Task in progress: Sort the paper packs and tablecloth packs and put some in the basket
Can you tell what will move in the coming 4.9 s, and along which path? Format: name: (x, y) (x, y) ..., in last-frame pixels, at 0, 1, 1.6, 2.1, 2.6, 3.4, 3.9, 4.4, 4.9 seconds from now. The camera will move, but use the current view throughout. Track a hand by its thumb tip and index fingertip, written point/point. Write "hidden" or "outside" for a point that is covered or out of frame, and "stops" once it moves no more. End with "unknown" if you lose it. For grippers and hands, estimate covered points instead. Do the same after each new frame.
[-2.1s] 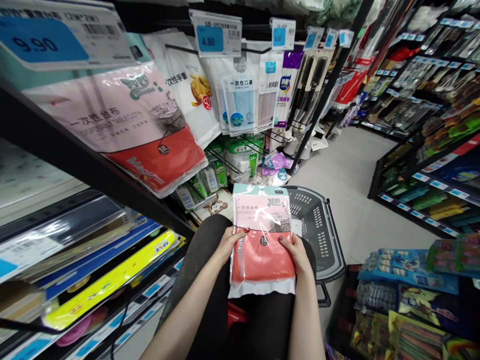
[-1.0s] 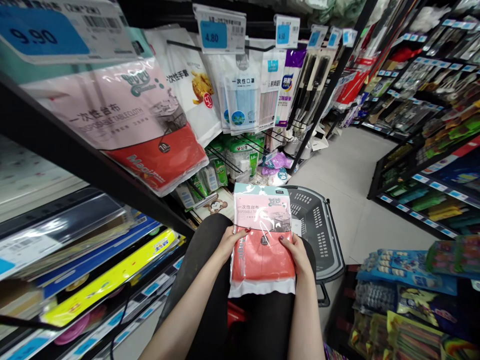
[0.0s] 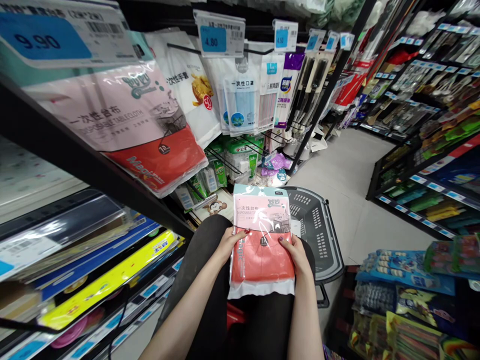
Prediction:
pink and red disposable tablecloth pack: (262, 241) (262, 241) (262, 241) (262, 240) (262, 240) (314, 226) (291, 224) (294, 217) (260, 234)
pink and red disposable tablecloth pack: hidden hidden hidden hidden hidden (257, 229) (240, 237) (267, 234) (274, 213)
left hand: (248, 233)/(251, 226) (248, 232)/(251, 226) (248, 232)/(251, 226) (248, 232)/(251, 227) (248, 232)/(251, 226) (242, 227)/(243, 219) (226, 221)/(228, 208) (254, 235)/(254, 219) (263, 243)/(258, 220)
right hand: (281, 239)/(278, 235) (280, 238)/(278, 235) (281, 238)/(278, 235) (281, 238)/(278, 235) (280, 238)/(278, 235) (323, 240)/(317, 233) (301, 233)/(302, 229) (283, 233)/(285, 227) (273, 235)/(276, 227)

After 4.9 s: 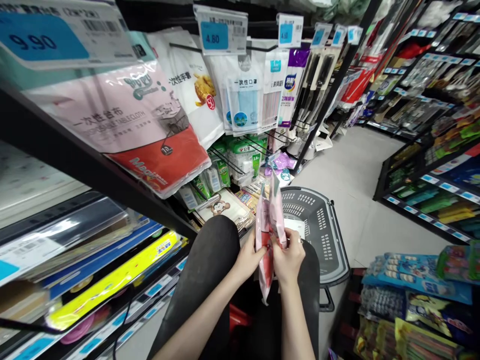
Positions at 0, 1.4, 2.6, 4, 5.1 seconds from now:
pink and red disposable tablecloth pack: (277, 215) (262, 239) stops
left hand: (267, 246)/(261, 222) (246, 231)/(246, 221) (246, 229)/(247, 221) (237, 225)/(243, 227) unknown

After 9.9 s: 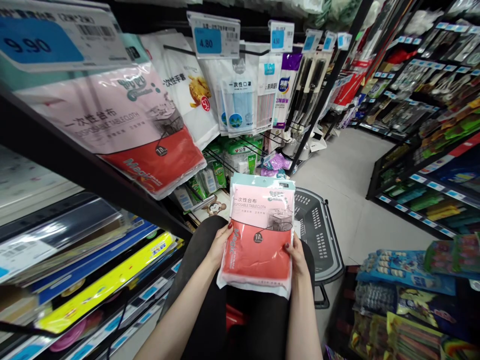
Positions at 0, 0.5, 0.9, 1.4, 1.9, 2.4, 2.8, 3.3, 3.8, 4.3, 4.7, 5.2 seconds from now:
pink and red disposable tablecloth pack: hidden (237, 220) (251, 231) (259, 237) stops
pink and red disposable tablecloth pack: (259, 234) (281, 225) (323, 227) (297, 198) hidden hidden hidden hidden hidden hidden hidden hidden
left hand: (235, 228)/(238, 225) (234, 226)/(231, 214) (230, 226)/(229, 217) (238, 229)/(239, 220) (240, 226)/(242, 220) (238, 231)/(240, 238) (237, 231)/(239, 237) (238, 231)/(240, 236) (240, 229)/(243, 235) (241, 229)/(244, 234) (241, 229)/(242, 234) (246, 238)/(247, 235)
right hand: (286, 243)/(284, 225) (299, 236)/(306, 225) (324, 241)/(337, 238) (281, 239)/(285, 224) (285, 235)/(283, 222) (287, 237)/(287, 224) (287, 239)/(286, 224) (287, 237)/(285, 225) (286, 235)/(282, 223) (287, 236)/(283, 227) (284, 237)/(283, 225) (283, 238)/(285, 223)

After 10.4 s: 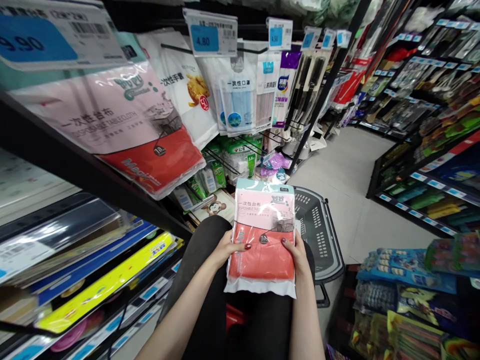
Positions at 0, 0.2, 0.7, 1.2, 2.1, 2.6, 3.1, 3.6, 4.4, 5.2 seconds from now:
left hand: (249, 246)/(249, 236) (249, 246)/(249, 236) (249, 246)/(249, 236) (248, 242)/(249, 234) (237, 232)/(242, 226) (235, 228)/(238, 226) (243, 238)/(241, 219) stops
right hand: (284, 239)/(286, 223) (284, 239)/(285, 224) (284, 239)/(284, 225) (283, 238)/(283, 226) (237, 246)/(236, 229) (283, 248)/(281, 243) (280, 238)/(278, 236) stops

